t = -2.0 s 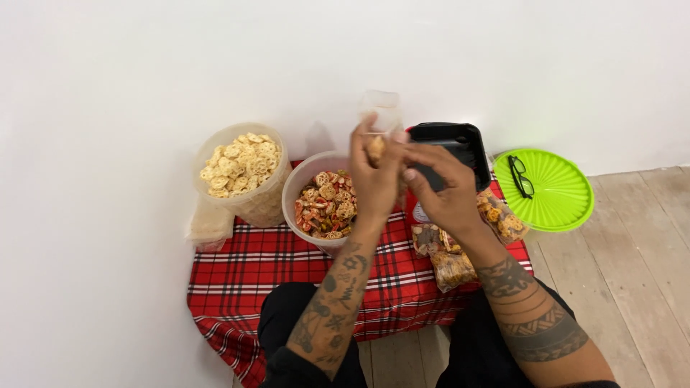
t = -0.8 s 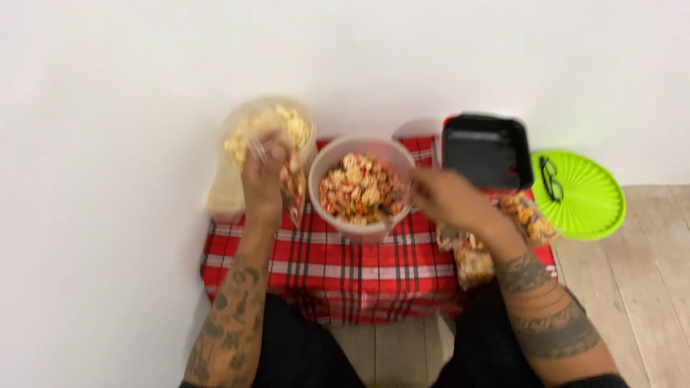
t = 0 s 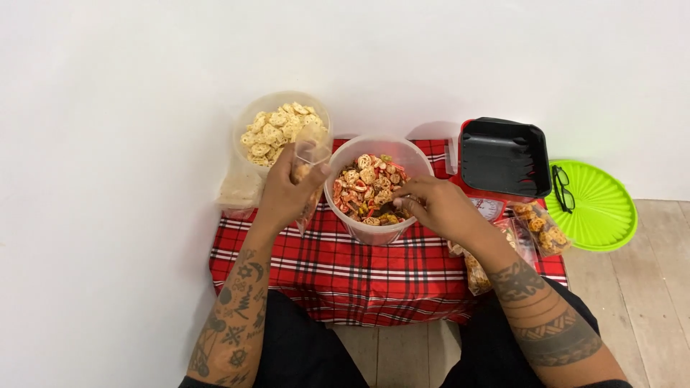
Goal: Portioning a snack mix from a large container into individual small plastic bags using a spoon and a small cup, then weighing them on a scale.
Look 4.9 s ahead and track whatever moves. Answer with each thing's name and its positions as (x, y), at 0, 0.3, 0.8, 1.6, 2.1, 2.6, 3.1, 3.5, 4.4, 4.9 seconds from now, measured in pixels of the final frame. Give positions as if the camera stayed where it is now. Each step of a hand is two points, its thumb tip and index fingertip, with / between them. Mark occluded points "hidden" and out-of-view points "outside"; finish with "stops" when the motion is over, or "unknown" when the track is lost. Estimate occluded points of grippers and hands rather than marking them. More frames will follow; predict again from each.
clear zip bag of snack mix: (308, 181) (312, 182) (315, 180) (313, 179) (315, 179) (317, 178) (316, 178) (314, 179) (320, 173) (323, 175)
metal spoon: (397, 205) (394, 202) (394, 197) (406, 186) (408, 191) (382, 200) (392, 189) (394, 194) (403, 174) (389, 180)
left hand: (330, 168)/(315, 147) (338, 172)/(322, 156) (341, 173)/(326, 156) (327, 162)/(322, 148) (342, 178)/(326, 156) (345, 180)/(328, 159) (345, 179)/(326, 159) (341, 175)/(322, 157) (339, 182)/(319, 146) (345, 189)/(325, 153)
right hand: (407, 205)/(397, 198) (399, 195)/(394, 191) (395, 195)/(402, 199) (425, 168)/(424, 180) (425, 174)/(423, 182) (383, 191)/(381, 189) (400, 181)/(405, 181) (403, 183)/(407, 184) (418, 158)/(419, 161) (406, 161)/(404, 169)

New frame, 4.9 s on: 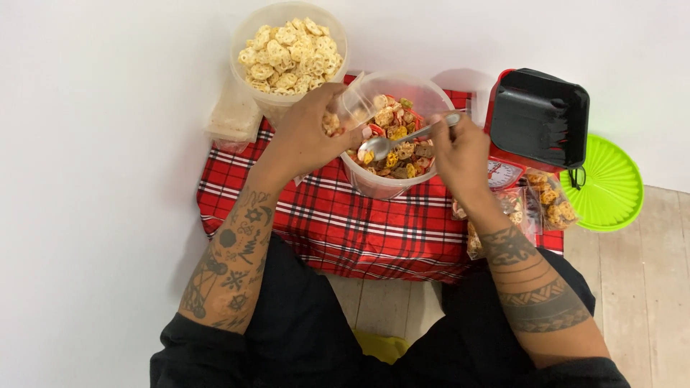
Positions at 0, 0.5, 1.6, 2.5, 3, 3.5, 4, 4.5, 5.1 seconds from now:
clear zip bag of snack mix: (340, 119) (351, 140) (354, 182) (366, 191) (391, 187) (361, 173) (353, 167) (347, 146) (331, 126)
metal spoon: (408, 137) (461, 113) (420, 144) (434, 133) (449, 130) (428, 143) (433, 141) (483, 101) (396, 165)
left hand: (364, 137)/(344, 92) (365, 160)/(350, 120) (380, 176)/(401, 140) (394, 170)/(411, 162) (398, 220)/(422, 174) (356, 200)/(378, 157) (346, 195)/(374, 152) (364, 179)/(370, 125) (354, 116)/(346, 107)
right hand: (432, 117)/(428, 126) (509, 97)/(489, 102) (431, 138)/(414, 128) (414, 165)/(411, 126) (436, 141)/(433, 137) (455, 137)/(443, 136) (479, 142)/(463, 142) (553, 108)/(540, 95) (402, 159)/(401, 149)

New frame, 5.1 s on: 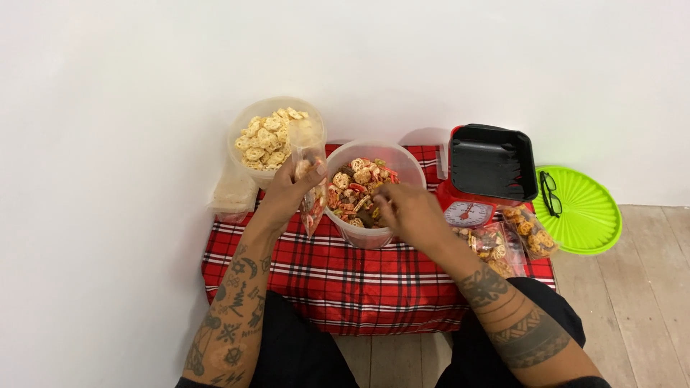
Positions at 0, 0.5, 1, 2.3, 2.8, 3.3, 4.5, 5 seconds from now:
clear zip bag of snack mix: (310, 183) (313, 185) (313, 183) (320, 187) (337, 192) (340, 198) (312, 212) (301, 180)
metal spoon: (375, 208) (376, 202) (383, 198) (424, 164) (442, 150) (404, 171) (422, 149) (375, 204)
left hand: (328, 173)/(322, 165) (332, 176)/(326, 159) (332, 175)/(327, 157) (353, 194)/(333, 173) (352, 214)/(336, 179) (361, 216)/(347, 184) (335, 208)/(334, 179) (314, 167)/(304, 145)
right hand: (380, 202)/(378, 193) (382, 197)/(380, 193) (393, 191)/(392, 186) (459, 153)/(448, 148) (480, 142)/(470, 138) (441, 154)/(428, 152) (466, 143)/(453, 137) (379, 204)/(376, 199)

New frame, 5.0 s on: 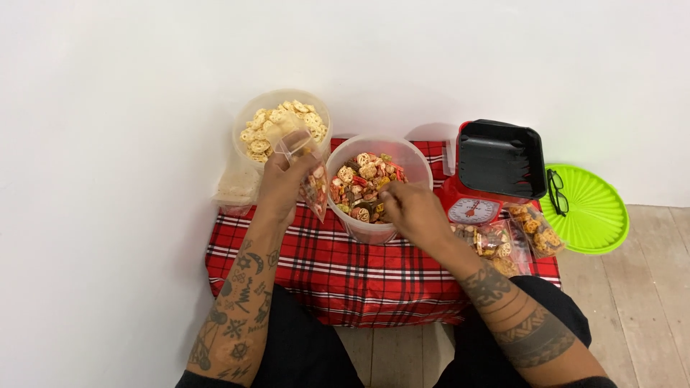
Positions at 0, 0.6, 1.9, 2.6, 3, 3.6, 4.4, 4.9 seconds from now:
clear zip bag of snack mix: (306, 172) (307, 177) (313, 194) (324, 212) (338, 218) (347, 227) (356, 230) (355, 228)
metal spoon: (379, 199) (383, 196) (379, 179) (423, 155) (436, 150) (405, 182) (409, 180) (412, 181)
left hand: (319, 160)/(310, 138) (317, 148)/(310, 134) (338, 170)/(333, 164) (350, 204)/(347, 203) (364, 201)/(363, 214) (373, 205)/(386, 205) (377, 226)/(388, 209) (377, 227)/(389, 208)
right hand: (383, 200)/(380, 195) (388, 196)/(387, 195) (380, 180)/(379, 178) (454, 141)/(443, 140) (475, 135)/(464, 136) (417, 177)/(410, 180) (436, 165)/(426, 170) (439, 166)/(429, 172)

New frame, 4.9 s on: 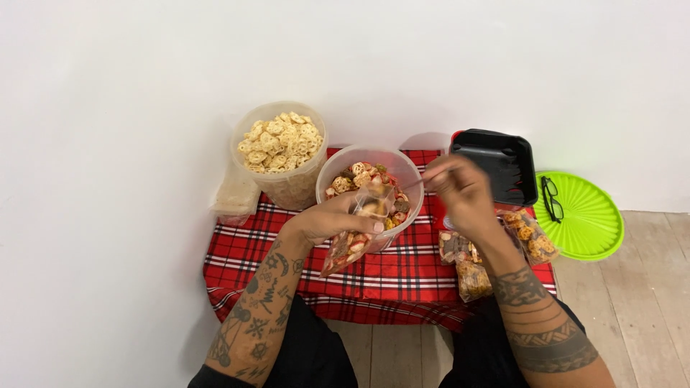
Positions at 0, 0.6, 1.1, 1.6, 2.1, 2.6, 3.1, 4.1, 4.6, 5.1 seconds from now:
clear zip bag of snack mix: (356, 234) (339, 219) (315, 192) (287, 176) (292, 174) (315, 189) (355, 201) (353, 231) stops
metal spoon: (410, 186) (445, 139) (369, 203) (374, 201) (380, 199) (415, 172) (422, 175) (409, 192) (414, 178) (411, 188)
left hand: (376, 232)/(387, 213) (360, 208)/(365, 191) (314, 160)/(320, 140) (313, 162)/(290, 137) (318, 165)/(297, 140) (343, 202)/(329, 173) (372, 223)/(350, 197) (378, 235)/(386, 212) (377, 236)/(387, 213) (377, 234)/(382, 207)
right hand: (435, 172)/(426, 177) (499, 138)/(484, 131) (380, 204)/(373, 196) (388, 194)/(383, 191) (397, 188)/(391, 185) (445, 160)/(433, 157) (452, 159)/(441, 158) (420, 189)/(414, 191) (457, 167)/(442, 172) (428, 182)/(421, 188)

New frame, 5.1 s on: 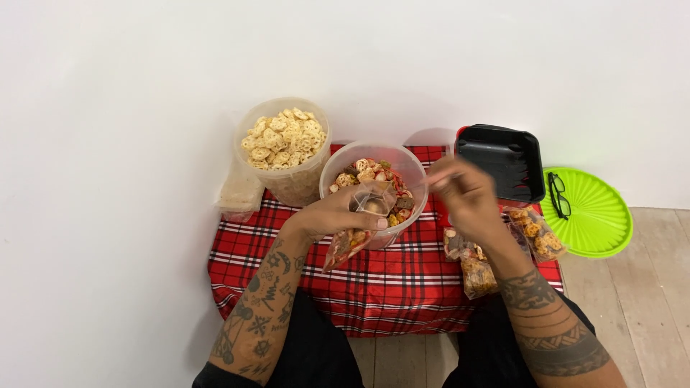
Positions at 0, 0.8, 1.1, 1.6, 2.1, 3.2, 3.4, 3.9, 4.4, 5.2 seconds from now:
clear zip bag of snack mix: (357, 228) (351, 217) (345, 212) (333, 200) (393, 211) (521, 135) (505, 138) (509, 142) (514, 146) (514, 146)
metal spoon: (415, 184) (475, 137) (410, 204) (418, 209) stops
left hand: (381, 231)/(386, 204) (378, 216)/(376, 189) (372, 197)/(364, 181) (358, 201)/(334, 173) (435, 211)/(402, 178) (542, 163)/(506, 118) (533, 160)/(486, 126) (525, 133)/(485, 125) (512, 129)/(479, 125) (511, 130)/(481, 127)
right hand: (432, 178)/(425, 185) (527, 131)/(513, 129) (419, 199)/(414, 201) (428, 218)/(422, 184) (430, 234)/(432, 218) (548, 135)/(550, 131) (521, 144)/(523, 136) (543, 135)/(565, 127) (550, 134)/(563, 126) (547, 133)/(557, 127)

